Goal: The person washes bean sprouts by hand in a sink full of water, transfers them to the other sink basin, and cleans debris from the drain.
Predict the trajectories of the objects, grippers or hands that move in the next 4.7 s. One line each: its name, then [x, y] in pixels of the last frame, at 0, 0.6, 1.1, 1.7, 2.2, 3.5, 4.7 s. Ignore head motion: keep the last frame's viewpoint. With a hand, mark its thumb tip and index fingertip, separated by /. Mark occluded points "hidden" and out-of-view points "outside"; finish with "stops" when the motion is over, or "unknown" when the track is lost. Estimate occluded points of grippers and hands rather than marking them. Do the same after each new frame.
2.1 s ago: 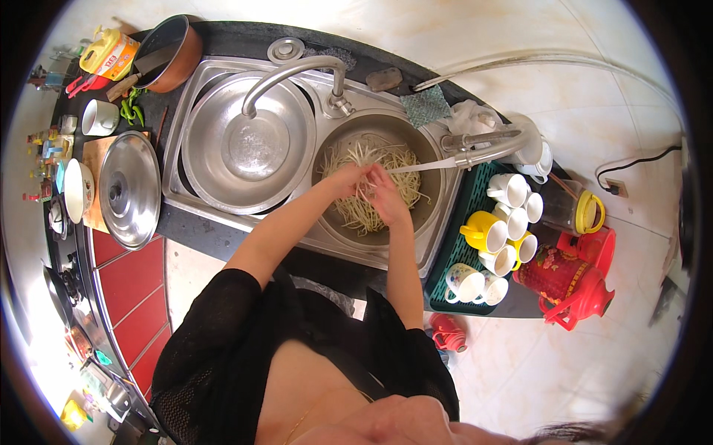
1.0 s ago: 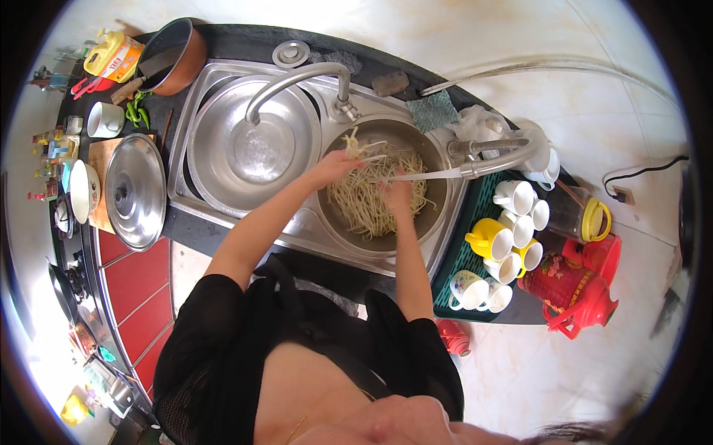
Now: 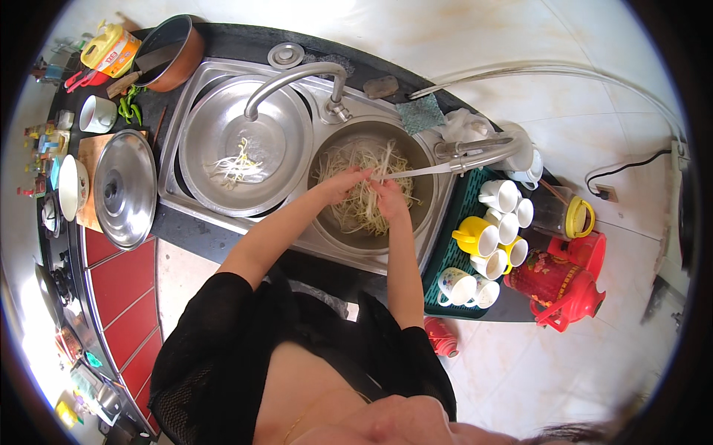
handful of bean sprouts: [374, 180] [357, 169] [285, 154] [239, 159] hidden hidden hidden
handful of bean sprouts: hidden hidden hidden [373, 177] [369, 172] [240, 149] hidden
left hand: [370, 173]/[358, 171] [361, 171]/[367, 171] [287, 156]/[292, 153] [327, 161]/[329, 156] [373, 176]/[370, 165] [247, 164]/[239, 144] [353, 183]/[362, 176]
right hand: [372, 183]/[372, 170] [383, 179]/[382, 164] [344, 178]/[356, 158] [377, 180]/[383, 164] [379, 183]/[385, 159] [369, 172]/[374, 165] [363, 209]/[361, 200]

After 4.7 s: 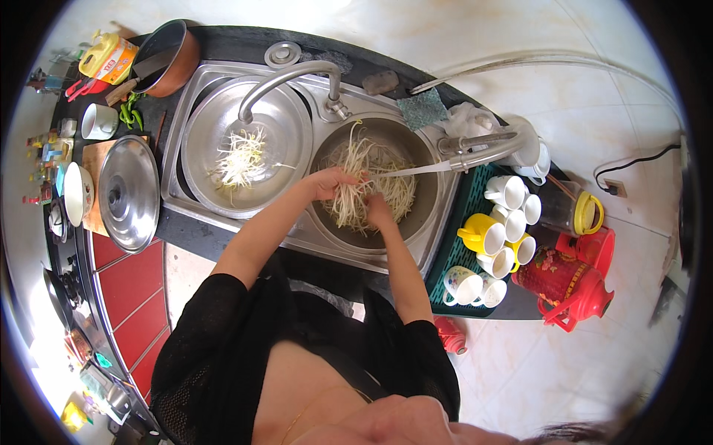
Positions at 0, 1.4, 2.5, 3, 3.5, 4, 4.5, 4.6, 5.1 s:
mass of bean sprouts: [381, 189] [337, 175] stops
handful of bean sprouts: [352, 187] [362, 197] [361, 172] [362, 174] [371, 185] [365, 187] [356, 181] [350, 174] [238, 157]
left hand: [355, 181]/[365, 173] [363, 185]/[369, 182] [365, 181]/[367, 174] [359, 188]/[362, 184] [370, 184]/[373, 176] [373, 190]/[383, 181] [352, 190]/[350, 193] [344, 179]/[345, 184] [284, 165]/[278, 148]
right hand: [368, 206]/[365, 197] [379, 181]/[384, 171] [371, 181]/[369, 165] [372, 177]/[371, 170] [378, 178]/[376, 172] [371, 176]/[367, 175] [369, 189]/[373, 177] [365, 200]/[366, 187] [381, 169]/[383, 167]

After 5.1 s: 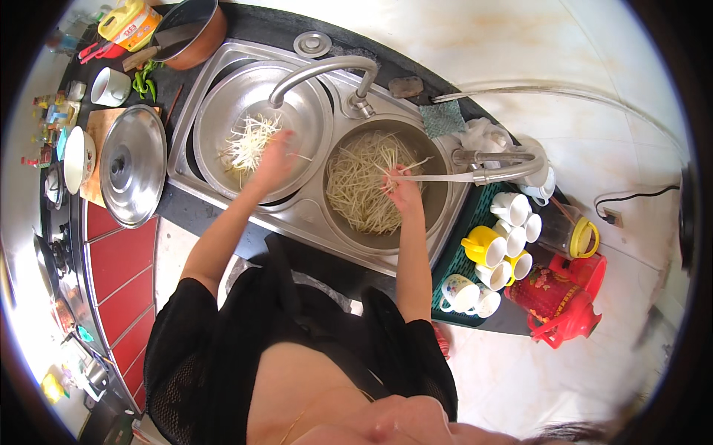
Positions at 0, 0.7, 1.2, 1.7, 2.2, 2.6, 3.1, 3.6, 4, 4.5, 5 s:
mass of bean sprouts: [365, 184] [365, 184] [365, 184] [365, 184] [377, 177] [378, 177] [363, 189] [322, 243] [335, 216] [351, 197] [338, 204]
handful of bean sprouts: [392, 178] [380, 178] [374, 170] [355, 158] [247, 142] hidden hidden hidden hidden hidden hidden
left hand: [301, 155]/[297, 137] [376, 161]/[382, 161] [378, 175]/[384, 173] [357, 172]/[362, 172] [250, 152]/[240, 140] [264, 159]/[254, 137] [247, 186]/[239, 166] [220, 200]/[196, 190] [209, 210]/[185, 220] [207, 216]/[189, 231] [205, 217]/[189, 233]
right hand: [394, 171]/[396, 170] [394, 194]/[401, 174] [414, 170]/[406, 160] [388, 165]/[394, 161] [373, 193]/[382, 183] [354, 186]/[360, 171] [387, 195]/[390, 182] [409, 199]/[415, 189] [398, 174]/[411, 160] [364, 213]/[363, 192] [388, 190]/[389, 170]

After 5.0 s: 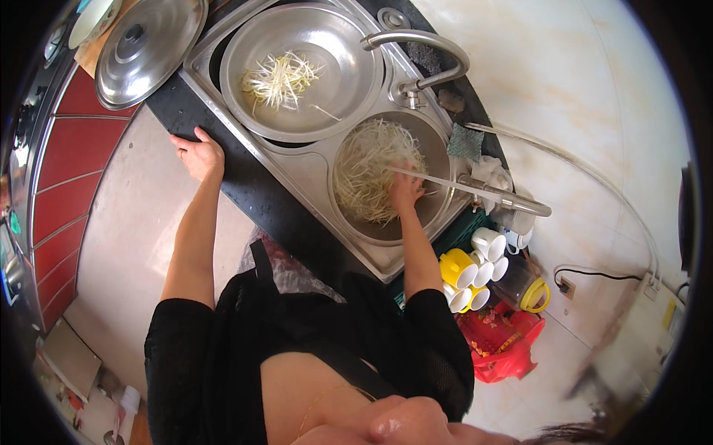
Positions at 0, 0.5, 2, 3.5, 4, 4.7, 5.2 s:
mass of bean sprouts: [377, 170] [382, 169] [378, 170] [383, 171] [382, 171] [386, 187] [386, 187]
handful of bean sprouts: hidden hidden hidden hidden hidden [416, 181] [400, 167]
left hand: [198, 129]/[171, 139] [200, 127]/[173, 137] [201, 135]/[173, 140] [371, 151]/[379, 141] [354, 193]/[367, 178] [310, 117]/[309, 116] [315, 125]/[316, 124]
right hand: [381, 185]/[390, 168] [358, 174]/[375, 159] [380, 207]/[388, 187] [375, 185]/[385, 171] [378, 208]/[381, 192] [419, 189]/[423, 179] [408, 175]/[415, 162]

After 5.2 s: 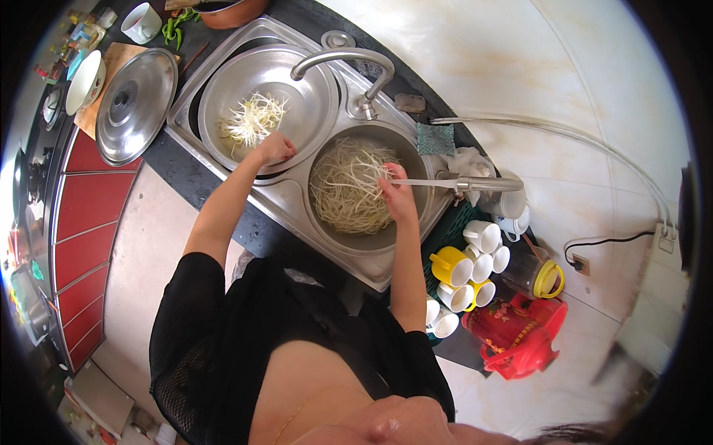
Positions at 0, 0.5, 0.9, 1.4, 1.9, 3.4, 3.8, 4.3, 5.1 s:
mass of bean sprouts: [348, 195] [348, 195] [348, 195] [358, 186] [370, 205] [370, 205] [370, 205] [370, 205] [362, 182]
handful of bean sprouts: [370, 176] [382, 178] [369, 177] [298, 125] [258, 120] hidden hidden hidden hidden
handful of bean sprouts: hidden hidden hidden hidden [373, 192] [346, 162] [352, 180] [349, 178] [260, 115]
left hand: [290, 154]/[291, 152] [365, 208]/[382, 159] [369, 183]/[375, 169] [303, 124]/[307, 111] [317, 153]/[319, 119] [341, 152]/[351, 151] [355, 168]/[361, 170] [354, 170]/[358, 168] [283, 136]/[281, 112]
right hand: [380, 181]/[386, 168] [376, 188]/[383, 169] [389, 180]/[384, 169] [350, 216]/[356, 201] [382, 195]/[381, 186] [375, 204]/[376, 193] [370, 181]/[374, 176] [378, 187]/[377, 183] [342, 212]/[341, 203]

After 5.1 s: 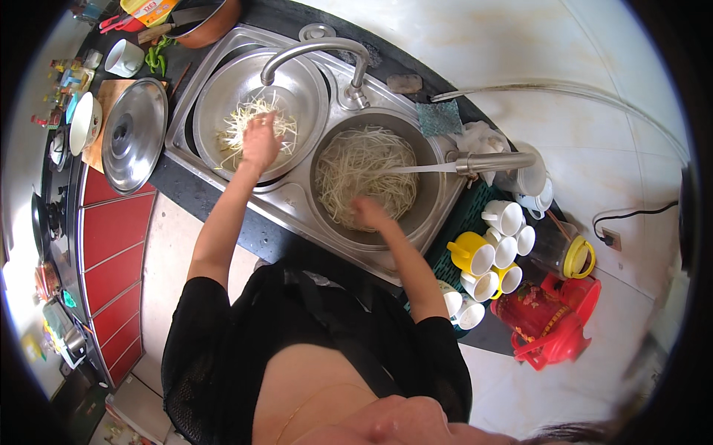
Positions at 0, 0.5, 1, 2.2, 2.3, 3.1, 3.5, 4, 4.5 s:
mass of bean sprouts: [365, 176] [370, 179] [366, 184] [366, 184] [366, 184] [375, 186] [372, 184] [370, 192] [364, 191]
handful of bean sprouts: hidden hidden [368, 196] [366, 170] [367, 172] [350, 166] [351, 168] [369, 175] [384, 168]
left hand: [280, 139]/[274, 115] [344, 193]/[359, 156] [358, 198]/[369, 174] [368, 176]/[369, 160] [368, 174]/[369, 159] [338, 160]/[346, 150] [339, 164]/[347, 153] [367, 165]/[376, 167] [373, 174]/[376, 165]
right hand: [357, 207]/[354, 197] [371, 193]/[372, 173] [372, 202]/[372, 189] [371, 186]/[388, 162] [370, 184]/[387, 160] [349, 225]/[348, 204] [359, 211]/[359, 200] [383, 206]/[382, 199] [396, 179]/[401, 161]

